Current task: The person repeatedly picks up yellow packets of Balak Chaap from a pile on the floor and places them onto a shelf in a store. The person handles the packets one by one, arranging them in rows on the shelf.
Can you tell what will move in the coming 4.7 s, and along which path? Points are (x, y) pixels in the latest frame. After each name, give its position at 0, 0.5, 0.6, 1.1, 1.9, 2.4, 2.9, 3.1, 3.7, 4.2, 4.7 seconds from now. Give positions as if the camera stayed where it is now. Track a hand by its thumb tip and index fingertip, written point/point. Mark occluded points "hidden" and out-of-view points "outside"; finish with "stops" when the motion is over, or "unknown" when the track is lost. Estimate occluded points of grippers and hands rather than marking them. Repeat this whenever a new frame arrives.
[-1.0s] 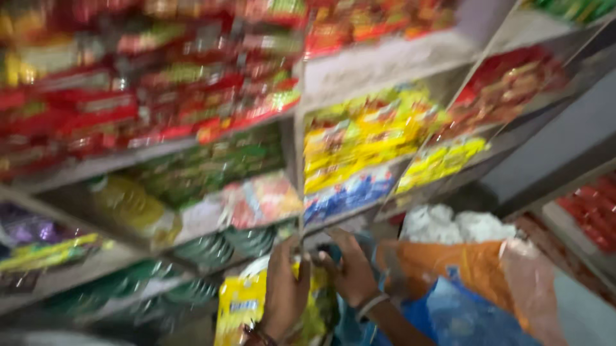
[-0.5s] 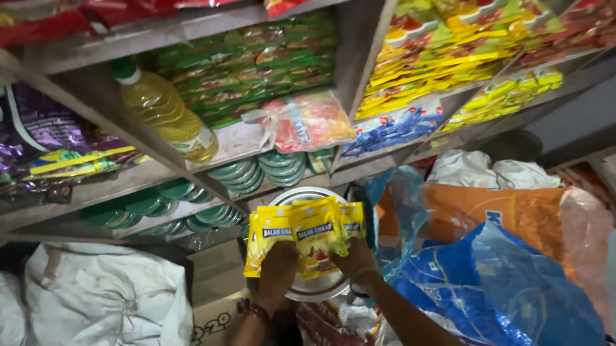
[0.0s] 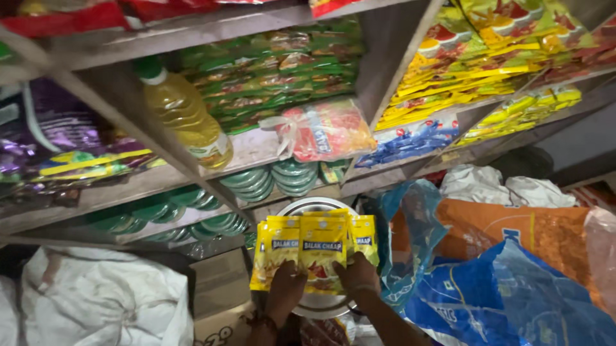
yellow Balak Chaap packet: (322, 252) (339, 252) (349, 248) (544, 128) (538, 27) (553, 17) (553, 17) (553, 17) (553, 17) hidden hidden
left hand: (304, 270)/(299, 268) (322, 251)/(326, 247) (340, 242)/(345, 232) (541, 126)/(525, 116) (540, 58)/(547, 39) (522, 47)/outside (515, 73)/outside (513, 79)/outside (545, 161)/(525, 151) outside outside
right hand: (336, 266)/(352, 261) (350, 261)/(355, 254) (375, 251)/(377, 243) (578, 156)/(563, 131) (557, 18)/(556, 52) (570, 20)/(599, 7) (507, 10)/outside (509, 7)/outside (554, 163)/(537, 139) outside unknown

